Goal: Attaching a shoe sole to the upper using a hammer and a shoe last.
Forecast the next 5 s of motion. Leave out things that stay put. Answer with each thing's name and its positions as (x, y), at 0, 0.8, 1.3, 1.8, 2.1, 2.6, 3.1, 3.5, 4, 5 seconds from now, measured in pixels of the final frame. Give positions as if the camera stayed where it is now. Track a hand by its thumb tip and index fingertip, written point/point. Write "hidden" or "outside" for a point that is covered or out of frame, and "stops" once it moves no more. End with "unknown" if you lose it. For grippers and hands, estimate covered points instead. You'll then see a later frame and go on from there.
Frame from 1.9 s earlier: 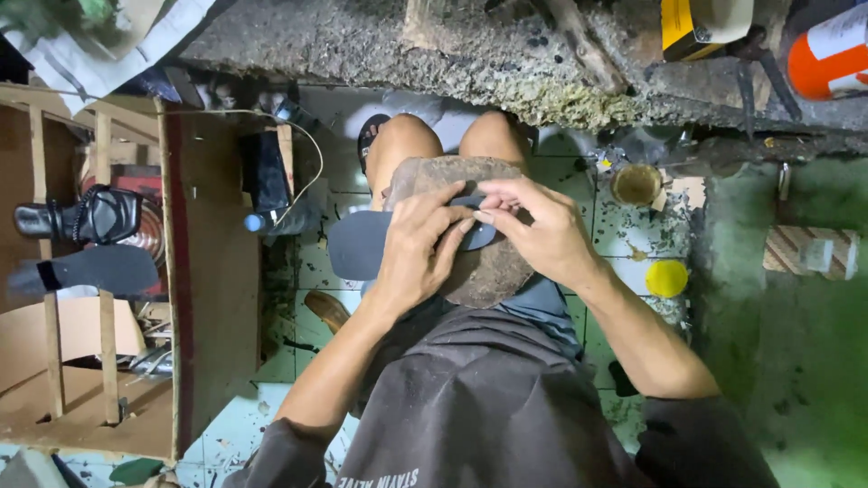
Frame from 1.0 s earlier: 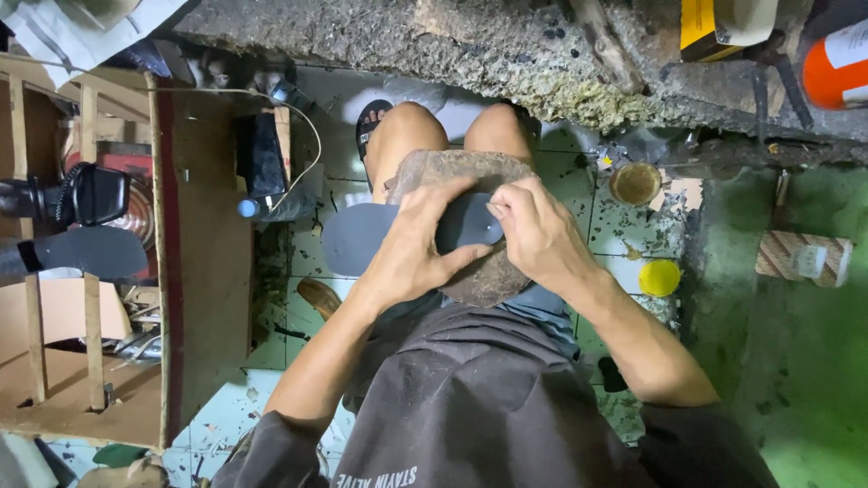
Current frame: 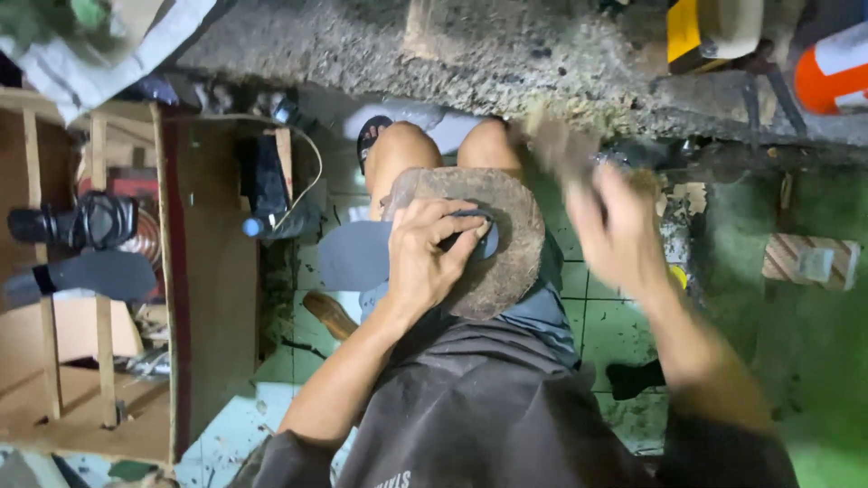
dark shoe sole with heel: (404, 247) (416, 253) (405, 253) (407, 256) (435, 250) (434, 253) (434, 252) (438, 249) (428, 251) (425, 253)
wooden-handled hammer: (572, 165) (564, 279) (694, 400) (518, 292) (595, 60) (582, 49) stops
left hand: (481, 227)/(483, 224) (465, 273)/(456, 214) (467, 273)/(461, 211) (476, 268)/(463, 203) (500, 261)/(482, 197) (489, 258)/(486, 205) (489, 257)/(484, 205) (481, 256)/(474, 194) (478, 257)/(466, 187) (478, 262)/(468, 204)
right hand: (572, 188)/(574, 195) (571, 300)/(564, 307) (601, 331)/(613, 337) (536, 296)/(548, 296) (565, 72)/(578, 78) (711, 32)/(716, 2) (708, 25)/(711, 16) (567, 174)/(567, 174) (498, 239)/(488, 235) (517, 228)/(513, 221)

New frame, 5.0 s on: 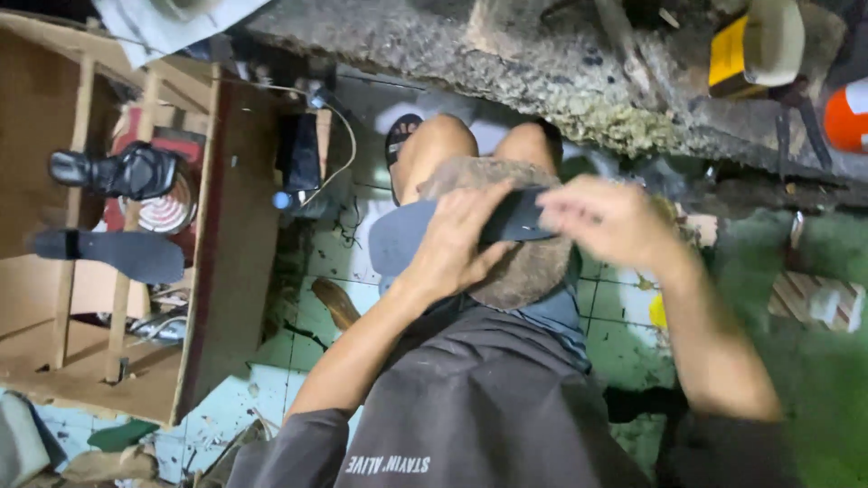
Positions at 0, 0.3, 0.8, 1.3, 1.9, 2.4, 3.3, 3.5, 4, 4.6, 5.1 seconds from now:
wooden-handled hammer: (627, 47) (627, 47) (648, 55) (609, 292) (623, 403) (570, 270) (595, 290) (587, 210) (623, 49) stops
left hand: (513, 242)/(512, 184) (509, 237)/(505, 182) (518, 240)/(523, 199) (514, 238)/(521, 220) (513, 241)/(521, 197) (506, 241)/(521, 194) (499, 240)/(513, 186) (502, 240)/(510, 182) (500, 244)/(500, 190) stops
right hand: (553, 215)/(549, 209) (607, 63)/(600, 61) (613, 57)/(627, 22) (596, 309)/(580, 319) (586, 360)/(579, 352) (545, 306)/(550, 291) (573, 284)/(572, 286) (574, 221)/(585, 206) (740, 45)/(752, 28) (750, 47)/(749, 48) (525, 202)/(521, 199)

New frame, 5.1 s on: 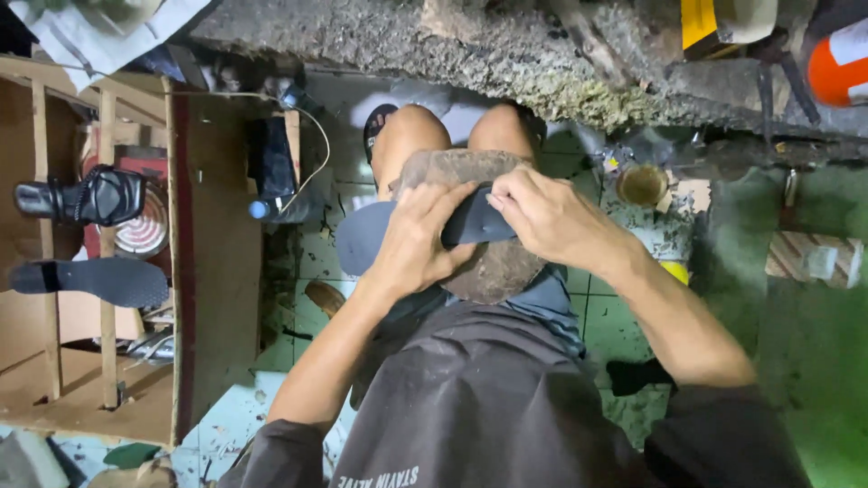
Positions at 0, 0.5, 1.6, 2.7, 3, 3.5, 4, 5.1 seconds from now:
wooden-handled hammer: (589, 38) (589, 38) (572, 27) (687, 358) (645, 339) (533, 277) outside (605, 5)
left hand: (476, 244)/(476, 184) (485, 239)/(476, 188) (478, 206)/(482, 200) (480, 248)/(459, 165) (479, 252)/(462, 173) (486, 248)/(469, 171) (468, 268)/(414, 162) (517, 244)/(458, 164)
right hand: (497, 199)/(494, 196) (490, 207)/(492, 200) (576, 40)/(577, 52) (559, 305)/(555, 286) (562, 324)/(554, 297) (558, 286)/(546, 277) (565, 13)/(600, 7) (537, 180)/(516, 145)

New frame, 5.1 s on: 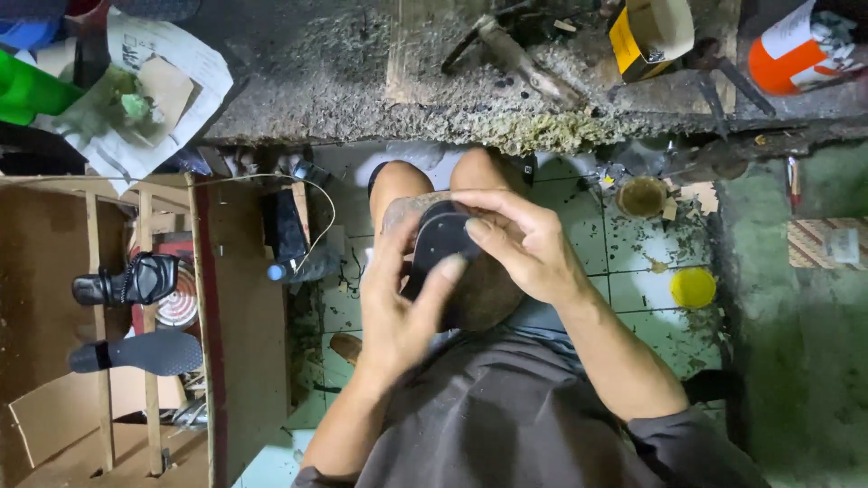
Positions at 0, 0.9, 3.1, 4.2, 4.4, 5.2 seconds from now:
dark shoe sole with heel: (437, 264) (414, 278) (680, 395) stops
left hand: (468, 271)/(404, 210) (492, 285)/(494, 241) (582, 353)/(580, 336) (494, 314)/(496, 292) (512, 308)/(519, 286) (451, 170)/(493, 178)
right hand: (469, 215)/(453, 187) (498, 201)/(494, 234) (640, 426)/(644, 412) unknown

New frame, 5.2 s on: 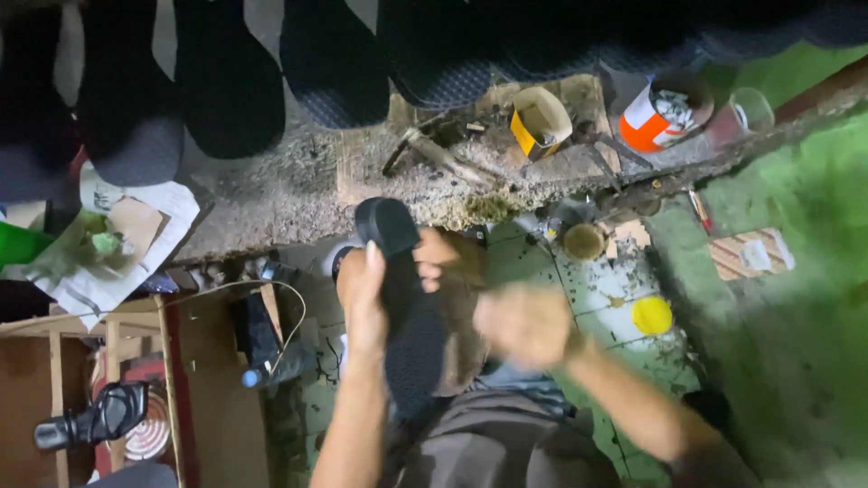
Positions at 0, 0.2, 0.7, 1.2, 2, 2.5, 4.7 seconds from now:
dark shoe sole with heel: (407, 312) (387, 303) (365, 320) (363, 327) (364, 330) (359, 327) (366, 332)
wooden-handled hammer: (442, 157) (442, 157) (442, 157) (442, 157) (442, 157) (438, 149) (458, 334)
left hand: (382, 243)/(420, 244) (413, 308)/(383, 252) (406, 323)/(392, 275) (402, 331)/(387, 284) (412, 314)/(410, 301) (412, 310)/(417, 304) (414, 329)/(392, 284)
right hand: (510, 289)/(503, 299) (541, 127)/(538, 119) (542, 117)/(543, 115) (475, 202)/(476, 201) (426, 305)/(420, 301) (419, 169)/(428, 141) (510, 369)/(510, 371)

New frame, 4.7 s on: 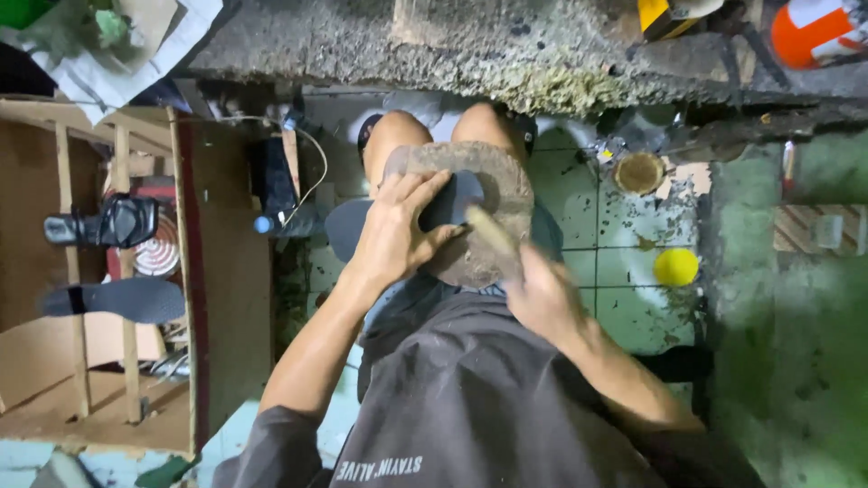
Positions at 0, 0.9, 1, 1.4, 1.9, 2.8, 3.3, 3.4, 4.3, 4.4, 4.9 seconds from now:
wooden-handled hammer: (499, 244) (550, 6) (550, 6) (550, 6) (550, 6) (550, 6) (534, 54) (537, 116) (530, 220) (531, 226) (522, 213)
left hand: (458, 227)/(445, 170) (458, 232)/(443, 170) (460, 235)/(447, 172) (462, 238)/(448, 174) (456, 241)/(448, 178) (455, 238)/(444, 178) (463, 201)/(456, 176) (467, 200)/(463, 181) (466, 204)/(465, 192) (466, 220)/(459, 181) (455, 242)/(448, 183)
right hand: (541, 292)/(541, 294) (671, 12)/(662, 11) (669, 10)/(657, 13) outside (469, 185)/(466, 178) (493, 131)/(492, 126) (540, 70)/(530, 85) (553, 139)/(542, 160) (537, 243)/(526, 236) (535, 253)/(537, 244) (521, 249)/(527, 240)

